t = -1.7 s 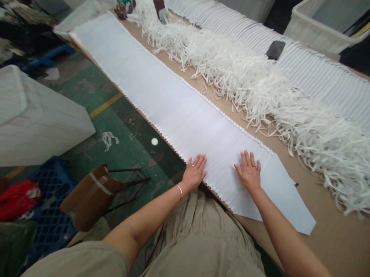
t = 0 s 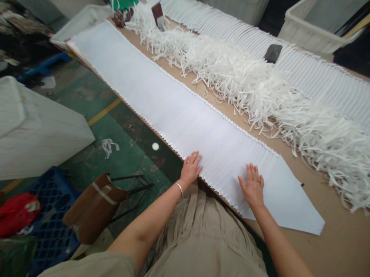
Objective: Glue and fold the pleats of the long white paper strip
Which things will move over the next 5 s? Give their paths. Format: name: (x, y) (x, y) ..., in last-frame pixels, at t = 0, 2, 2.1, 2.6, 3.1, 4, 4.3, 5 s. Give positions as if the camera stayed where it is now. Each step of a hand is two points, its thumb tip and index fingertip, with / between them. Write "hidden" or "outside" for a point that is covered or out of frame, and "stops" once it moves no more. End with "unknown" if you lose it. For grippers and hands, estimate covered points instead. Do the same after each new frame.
glue bottle with red nozzle: hidden outside outside outside outside (316, 248) hidden hidden
right hand: (241, 177)/(248, 165) outside outside outside outside outside unknown

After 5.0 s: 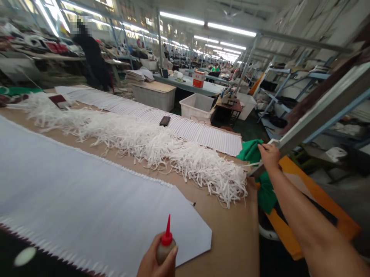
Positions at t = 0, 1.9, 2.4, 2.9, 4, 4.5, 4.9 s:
glue bottle with red nozzle: hidden hidden hidden outside (220, 231) (225, 227) (233, 221)
green cloth: (251, 151) hidden hidden (240, 176) stops

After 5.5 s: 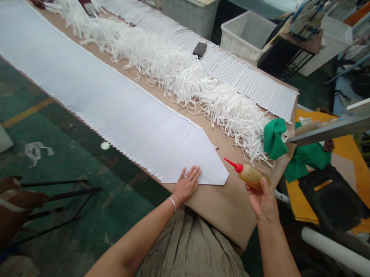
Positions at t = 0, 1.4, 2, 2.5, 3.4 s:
glue bottle with red nozzle: (251, 175) (255, 159) (264, 162) (255, 165) (230, 138)
short white strip scrap: hidden hidden (226, 130) (205, 181) (204, 183)
left hand: (198, 183)/(201, 172) (215, 146)/(214, 148) (224, 130)/(223, 131) (202, 167)/(204, 163) (200, 176)/(202, 164)
right hand: (261, 177)/(260, 172) (266, 160)/(264, 155) (275, 163)/(271, 159) (265, 164)/(262, 161) (238, 136)/(237, 133)

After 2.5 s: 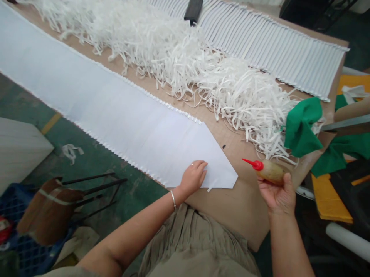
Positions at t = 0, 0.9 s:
glue bottle with red nozzle: (271, 172) (236, 142)
left hand: (205, 172)/(208, 166) (205, 180)/(206, 167)
right hand: (285, 173)/(282, 165) (246, 143)/(247, 134)

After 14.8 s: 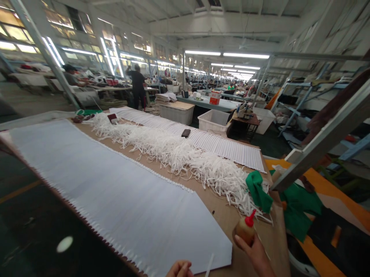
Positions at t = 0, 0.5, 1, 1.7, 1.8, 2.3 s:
glue bottle with red nozzle: (244, 232) (199, 240) (202, 246) (216, 227) (214, 224) (217, 204)
right hand: (240, 236)/(246, 229) (206, 254)/(206, 236) (214, 241)/(199, 242) (223, 221)/(224, 216) (221, 219)/(224, 211) (219, 204)/(223, 195)

